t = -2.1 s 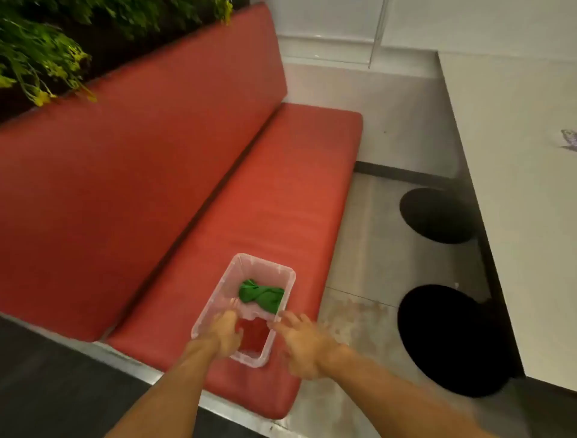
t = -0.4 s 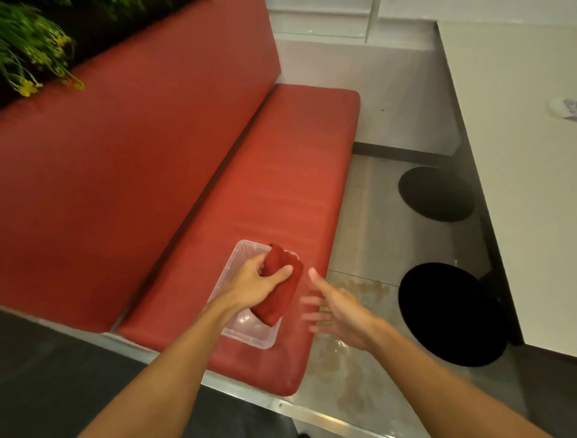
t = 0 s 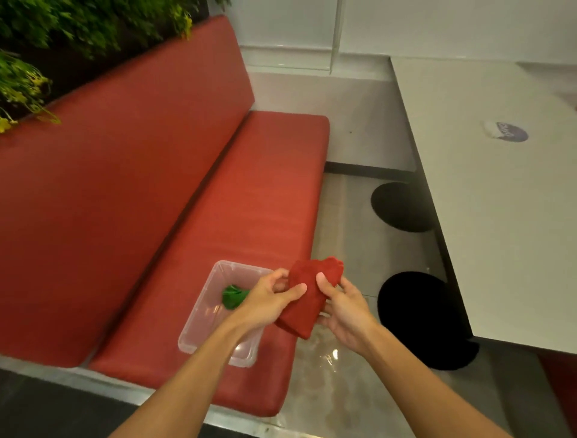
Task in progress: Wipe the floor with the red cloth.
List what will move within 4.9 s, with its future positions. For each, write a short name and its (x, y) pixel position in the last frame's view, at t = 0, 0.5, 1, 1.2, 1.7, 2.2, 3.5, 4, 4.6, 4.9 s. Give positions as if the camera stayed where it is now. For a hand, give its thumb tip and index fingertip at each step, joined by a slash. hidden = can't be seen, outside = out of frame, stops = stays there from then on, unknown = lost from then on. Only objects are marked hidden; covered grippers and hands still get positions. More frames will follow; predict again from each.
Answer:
red cloth: (309, 295) (355, 309) (358, 328) (355, 325) (345, 317) (338, 297) (317, 296) (350, 288) (362, 299) (364, 293)
left hand: (305, 287)/(303, 283) (363, 336)/(348, 280) (357, 324)/(355, 315) (352, 320)/(352, 312) (345, 316)/(341, 307) (308, 310)/(302, 302) (310, 309)/(304, 301) (314, 306)/(309, 299) stops
right hand: (316, 275)/(310, 272) (359, 305)/(363, 281) (360, 321)/(360, 304) (357, 314)/(351, 311) (343, 310)/(341, 308) (336, 293)/(336, 290) (317, 304)/(314, 292) (351, 294)/(347, 285) (359, 304)/(359, 293) (357, 296)/(362, 288)

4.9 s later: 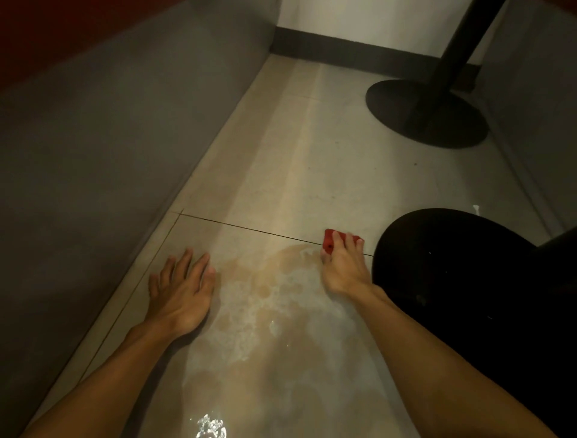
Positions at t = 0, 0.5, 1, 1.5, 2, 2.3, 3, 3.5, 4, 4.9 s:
red cloth: (341, 242) (330, 258) (286, 258) (274, 246) (271, 244) (231, 258) (209, 269) (244, 267) (348, 279) (338, 292)
left hand: (209, 268)/(205, 250) (208, 268)/(205, 250) (209, 269)/(206, 251) (208, 272)/(206, 251) (179, 281)/(177, 255) (176, 283)/(176, 255) (174, 282)/(177, 255) (178, 280)/(179, 255) (200, 274)/(198, 255) (200, 276)/(199, 256)
right hand: (324, 248)/(337, 231) (326, 269)/(325, 245) (282, 275)/(281, 247) (257, 258)/(267, 235) (259, 254)/(265, 231) (225, 276)/(224, 248) (208, 286)/(200, 259) (247, 281)/(236, 257) (341, 289)/(346, 261) (324, 303)/(338, 270)

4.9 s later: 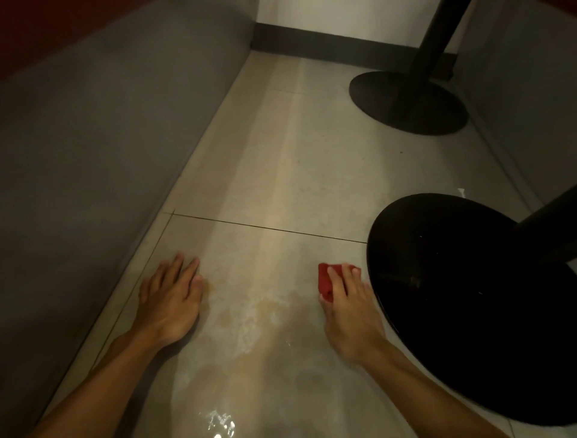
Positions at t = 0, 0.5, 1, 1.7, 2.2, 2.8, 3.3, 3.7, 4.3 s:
red cloth: (336, 280) (287, 261) (280, 245) (231, 254) (203, 282) (188, 285) (227, 285) (247, 290) (301, 282)
left hand: (197, 274)/(195, 255) (198, 274)/(195, 253) (157, 294)/(152, 272) (154, 294)/(152, 267) (143, 310)/(138, 277) (198, 298)/(199, 262) (242, 290)/(238, 272) (258, 300)/(258, 275) (309, 294)/(313, 271)
right hand: (324, 291)/(335, 258) (273, 275)/(282, 246) (264, 257)/(272, 232) (234, 268)/(224, 243) (210, 297)/(193, 271) (234, 275)/(222, 254) (306, 292)/(288, 276) (387, 292)/(379, 270) (401, 304)/(392, 277)

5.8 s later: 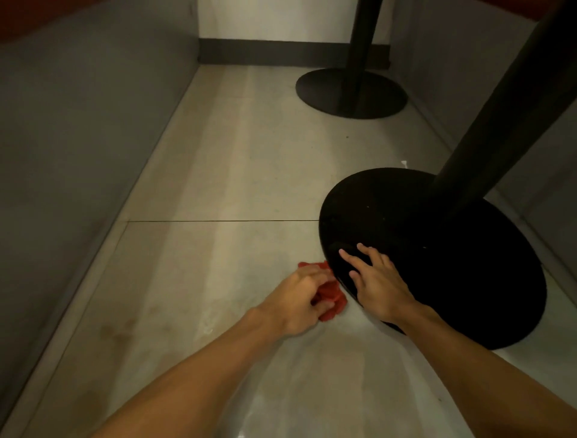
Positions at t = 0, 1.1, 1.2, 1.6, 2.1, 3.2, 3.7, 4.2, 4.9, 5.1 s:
red cloth: (324, 289) (223, 302) (222, 302) (194, 306) (230, 260) (173, 298) (156, 332) (156, 336) (287, 295) (247, 302)
left hand: (331, 299)/(335, 271) (225, 315)/(209, 285) (220, 303)/(211, 292) (184, 269)/(187, 292) (52, 362)/(65, 344) (48, 421)/(70, 363) (53, 420)/(74, 365) (64, 412)/(80, 365) (131, 337)/(131, 307) (123, 338)/(130, 308)
right hand: (352, 269)/(343, 246) (326, 275)/(323, 261) (285, 279)/(280, 271) (177, 323)/(197, 290) (207, 235)/(222, 235) (168, 312)/(152, 295) (160, 347)/(134, 336) (149, 357)/(129, 337) (260, 300)/(268, 273) (220, 313)/(225, 282)

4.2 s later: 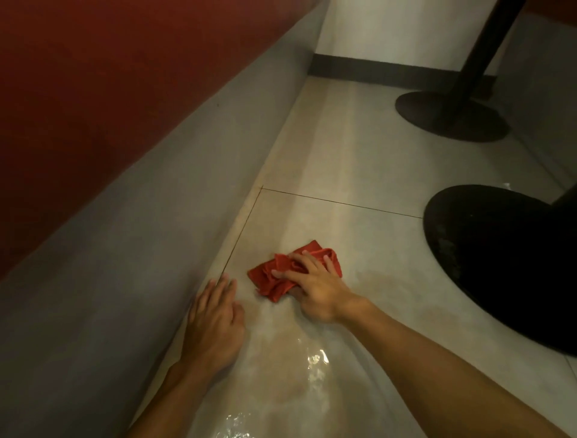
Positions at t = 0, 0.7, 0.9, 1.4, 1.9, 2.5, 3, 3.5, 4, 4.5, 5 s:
red cloth: (293, 271) (399, 267) (365, 264) (384, 268) (340, 261) (300, 264) (285, 265) (250, 284) (251, 286) (300, 272) (319, 270)
left hand: (238, 303)/(232, 280) (272, 268)/(269, 248) (270, 266)/(266, 249) (271, 267)/(271, 248) (270, 267)/(271, 248) (260, 251)/(260, 233) (322, 268)/(326, 250) (285, 283)/(274, 264) (284, 297)/(279, 273) (331, 280)/(331, 258) (347, 278)/(351, 258)
right hand: (288, 285)/(272, 268) (375, 265)/(381, 247) (344, 267)/(346, 244) (360, 266)/(364, 247) (329, 270)/(321, 251) (277, 285)/(269, 257) (372, 288)/(361, 273) (371, 294)/(359, 274) (369, 298)/(359, 273) (366, 296)/(359, 271) (370, 297)/(368, 267)

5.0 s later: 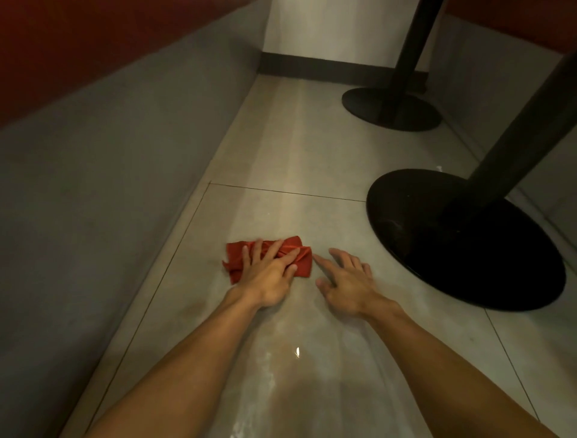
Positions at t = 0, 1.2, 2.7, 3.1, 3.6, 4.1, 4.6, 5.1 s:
red cloth: (268, 258) (157, 322) outside outside (174, 351) outside (162, 429) (180, 346)
left hand: (294, 263)/(298, 244) (182, 318)/(181, 291) outside outside (195, 359)/(209, 331) outside outside/(207, 404) (201, 352)/(213, 326)
right hand: (316, 278)/(314, 251) (285, 279)/(276, 268) (285, 285)/(279, 268) (286, 285)/(280, 268) (287, 284)/(280, 268) (285, 285)/(279, 269) (284, 286)/(278, 270) (307, 296)/(302, 272)

